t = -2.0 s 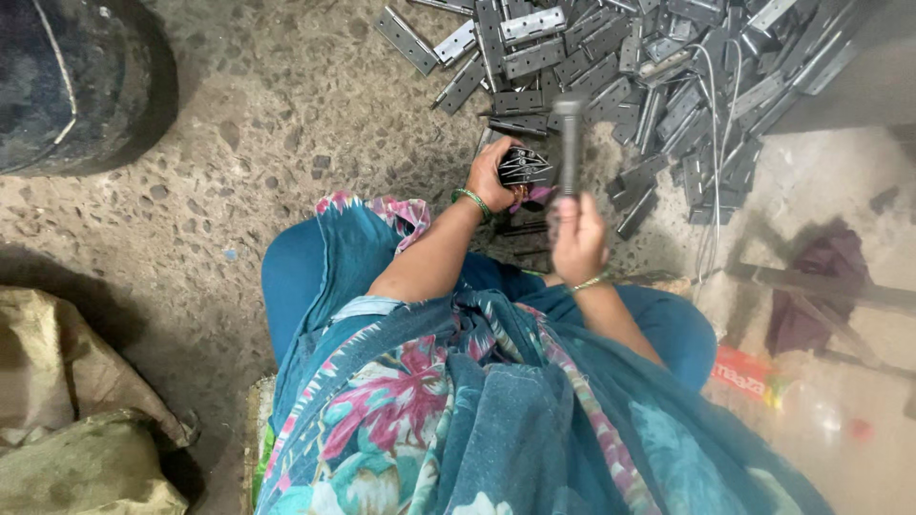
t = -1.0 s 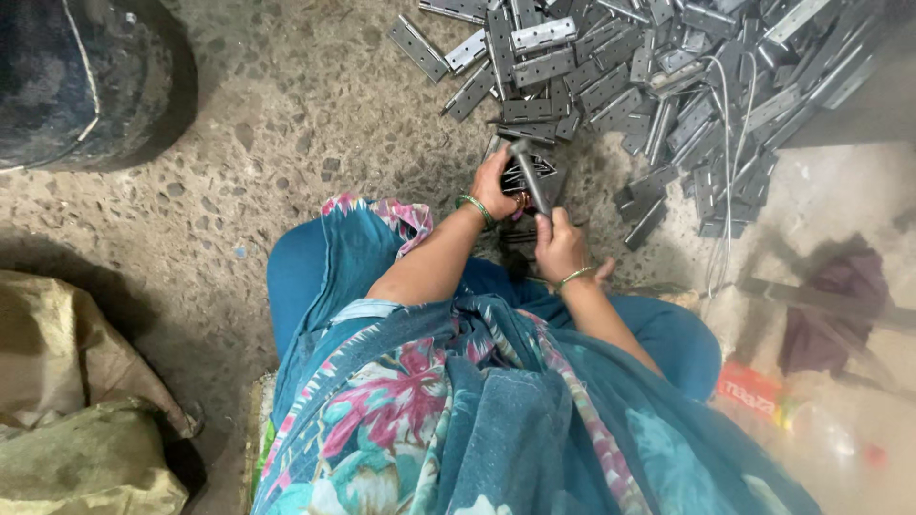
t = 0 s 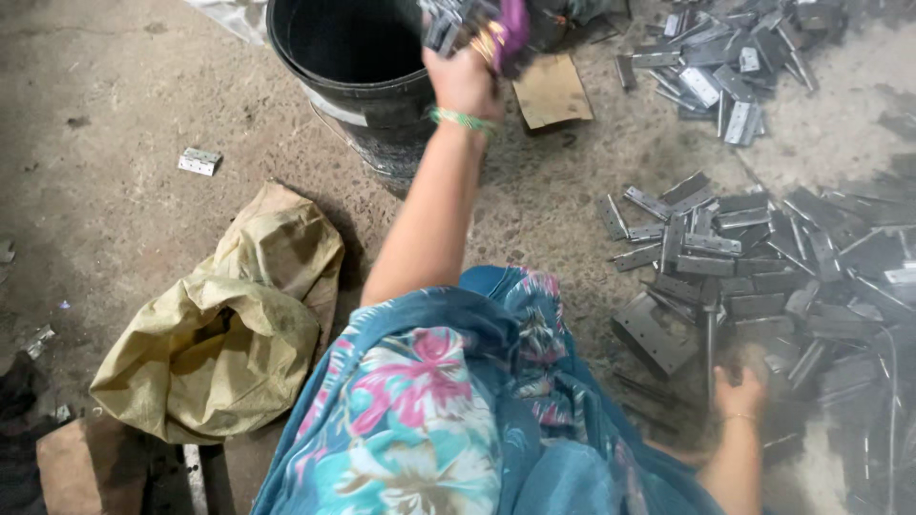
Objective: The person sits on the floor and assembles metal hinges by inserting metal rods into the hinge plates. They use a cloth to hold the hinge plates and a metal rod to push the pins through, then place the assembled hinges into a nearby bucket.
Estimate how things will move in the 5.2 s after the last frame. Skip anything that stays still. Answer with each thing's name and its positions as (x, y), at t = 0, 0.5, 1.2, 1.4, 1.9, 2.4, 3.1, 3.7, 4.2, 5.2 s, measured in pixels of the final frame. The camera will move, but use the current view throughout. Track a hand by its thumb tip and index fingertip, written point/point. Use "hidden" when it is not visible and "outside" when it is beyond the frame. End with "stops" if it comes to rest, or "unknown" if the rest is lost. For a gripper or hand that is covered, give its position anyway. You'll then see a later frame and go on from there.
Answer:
metal hammer: (711, 343) (703, 350) (689, 362) stops
bundle of metal hinges: hidden hidden hidden hidden (809, 361) (742, 342) (682, 335) (637, 346) (604, 354) (590, 313)
left hand: (494, 36)/(469, 6) (500, 90)/(469, 45) (595, 357)/(615, 335) (595, 346)/(607, 324) (617, 338)/(631, 320) (623, 337)/(627, 320) (619, 340)/(627, 322) (627, 313)/(632, 312) (620, 335)/(618, 320) (594, 284)/(606, 295)
right hand: (711, 358)/(744, 354) (696, 384)/(725, 375) (763, 434)/(782, 430) (772, 413)/(798, 416) (803, 375)/(828, 368) (752, 346)/(750, 338) (681, 349)/(668, 347) (649, 351)/(647, 353) (601, 355)/(606, 346) (752, 437)/(777, 456)

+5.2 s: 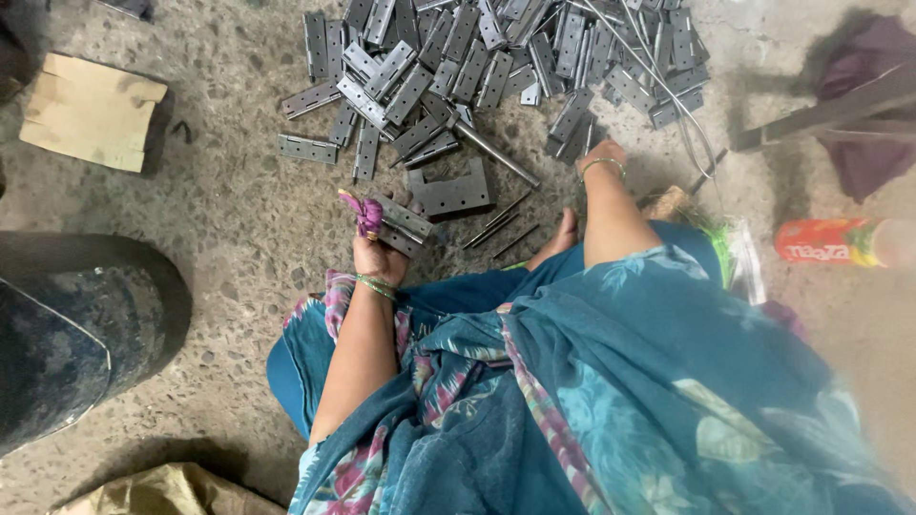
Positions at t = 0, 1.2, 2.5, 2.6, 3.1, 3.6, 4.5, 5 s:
metal hinge: (584, 140) (451, 184) (434, 238) (430, 246) (434, 250) (440, 253) (421, 216) hidden
left hand: (370, 208)/(390, 197) (366, 212)/(377, 202) (411, 224)/(394, 213) (415, 224)/(397, 213) (416, 229)/(402, 217) (418, 231)/(411, 225) (360, 228)/(386, 206) (372, 212)/(384, 203)
right hand: (583, 145)/(606, 135) (461, 191)/(450, 198) (435, 231)/(434, 230) (430, 242)/(425, 235) (434, 245)/(434, 250) (444, 240)/(443, 233) (444, 227)/(442, 220) (500, 136)/(515, 118)

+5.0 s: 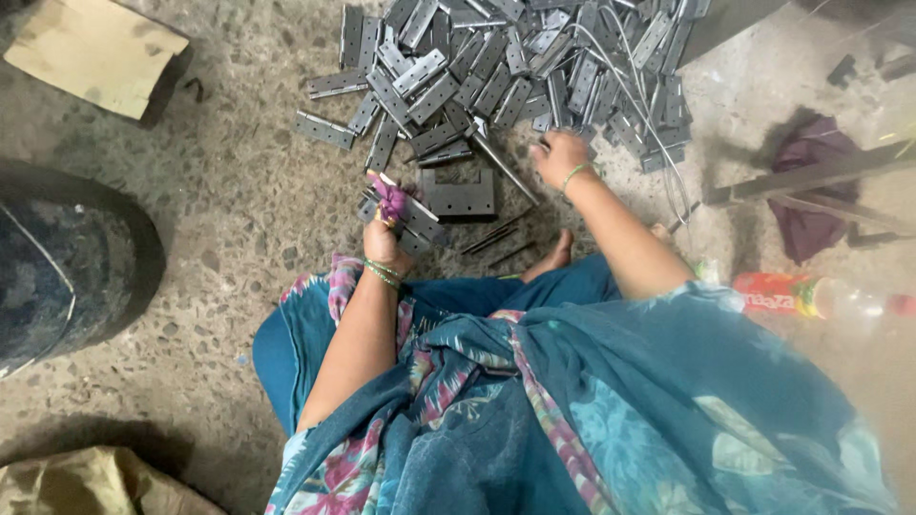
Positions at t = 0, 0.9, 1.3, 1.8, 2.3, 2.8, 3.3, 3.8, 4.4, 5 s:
bundle of metal hinges: (411, 220) (413, 210) (407, 217) (406, 225) (408, 231) (392, 224) (390, 212) (390, 213) (391, 213) (417, 208)
metal hinge: hidden (583, 153) (507, 146) (471, 184) (416, 216) hidden hidden hidden hidden hidden
metal hinge: hidden hidden (588, 190) (588, 190) (588, 190) (588, 179) (587, 169) (580, 173) (576, 171) (495, 144)
left hand: (391, 196)/(402, 189) (396, 192)/(404, 183) (384, 188)/(395, 187) (375, 192)/(392, 190) (367, 203)/(386, 195) (376, 204)/(383, 196) (368, 194)/(378, 188) (369, 191)/(383, 185) (371, 192)/(381, 186) (385, 193)/(400, 181)
right hand: (525, 146)/(539, 132) (570, 156)/(594, 153) (531, 141)/(512, 148) (470, 194)/(469, 191) (437, 231)/(434, 212) (541, 162)/(555, 155) (566, 177)/(601, 171) (572, 181)/(599, 176) (579, 182)/(597, 177) (500, 162)/(503, 150)

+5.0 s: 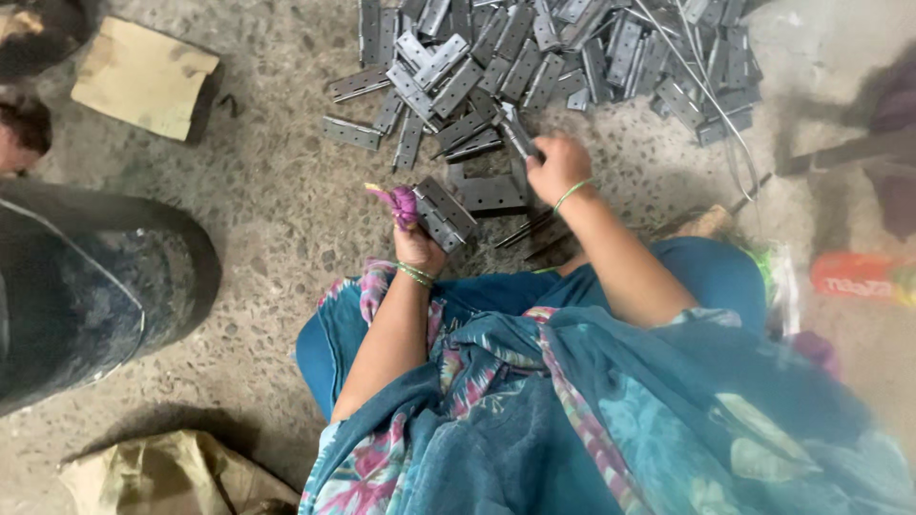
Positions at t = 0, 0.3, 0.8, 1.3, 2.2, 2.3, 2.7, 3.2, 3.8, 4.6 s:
bundle of metal hinges: (442, 215) (427, 203) (436, 197) (438, 190) (434, 217) (433, 217) (426, 234) (430, 234) (436, 246) (436, 234)
metal hinge: hidden hidden hidden hidden (489, 169) (495, 167) (503, 207) (467, 238) (473, 236) (440, 221)
left hand: (408, 202)/(424, 187) (410, 201)/(427, 193) (422, 180)/(427, 172) (424, 172)/(430, 164) (402, 193)/(410, 188) (397, 197)/(408, 190) (412, 211)/(410, 201) (437, 218)/(423, 205) (444, 228)/(431, 212) (396, 218)/(435, 199)
right hand: (529, 159)/(532, 144) (426, 250)/(426, 232) (471, 100)/(440, 59) (463, 91)/(452, 69) (501, 177)/(495, 187) (501, 177)/(498, 185) (496, 196)/(501, 212) (471, 236)/(468, 223) (484, 227)/(485, 217) (461, 252)/(457, 228)

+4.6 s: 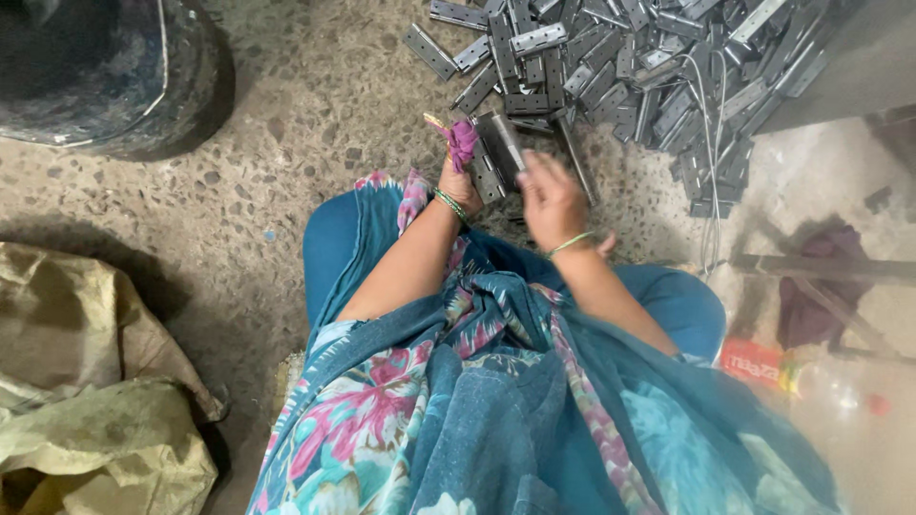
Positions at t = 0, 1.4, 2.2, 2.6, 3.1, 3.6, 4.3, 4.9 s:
bundle of metal hinges: (488, 163) (476, 95) (471, 142) (481, 143) (468, 147) (493, 118) (488, 108) (486, 140)
metal hinge: hidden (546, 70) (532, 179) (569, 112) (486, 140) hidden hidden hidden
left hand: (464, 130)/(501, 133) (454, 68)/(482, 61) (446, 115)/(466, 104) (455, 119)/(480, 119) (472, 137)/(477, 129) (467, 94)/(499, 87) (462, 87)/(491, 84) (468, 115)/(494, 116)
right hand: (519, 179)/(522, 159) (550, 69)/(548, 65) (540, 169)/(539, 170) (577, 140)/(584, 120) (477, 203)/(489, 164) (543, 125)/(541, 96) (535, 105)/(528, 96) (531, 130)/(533, 114)

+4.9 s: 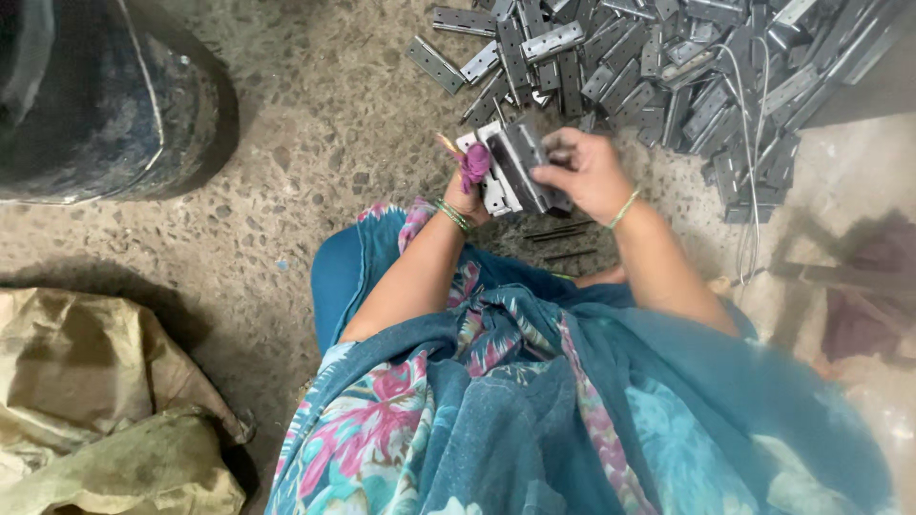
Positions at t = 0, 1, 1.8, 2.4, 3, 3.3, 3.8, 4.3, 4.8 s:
metal hammer: (595, 175) (595, 175) (595, 175) (595, 175) (595, 175) (595, 175) (587, 164) (589, 158) (735, 143)
bundle of metal hinges: (494, 170) (542, 227) (553, 173) (565, 174) (557, 190) (557, 181) (560, 176) stops
left hand: (472, 147)/(501, 144) (559, 224)/(515, 202) (567, 189)/(558, 147) (577, 197)/(575, 148) (556, 208)/(569, 159) (563, 196)/(567, 156) (557, 191)/(565, 156) stops
right hand: (539, 172)/(540, 153) (543, 260)/(545, 241) (548, 196)/(569, 168) (582, 180)/(575, 163) (549, 211)/(566, 177) (547, 204)/(564, 166) (604, 205)/(612, 183) (602, 194)/(609, 182) (675, 201)/(662, 197)

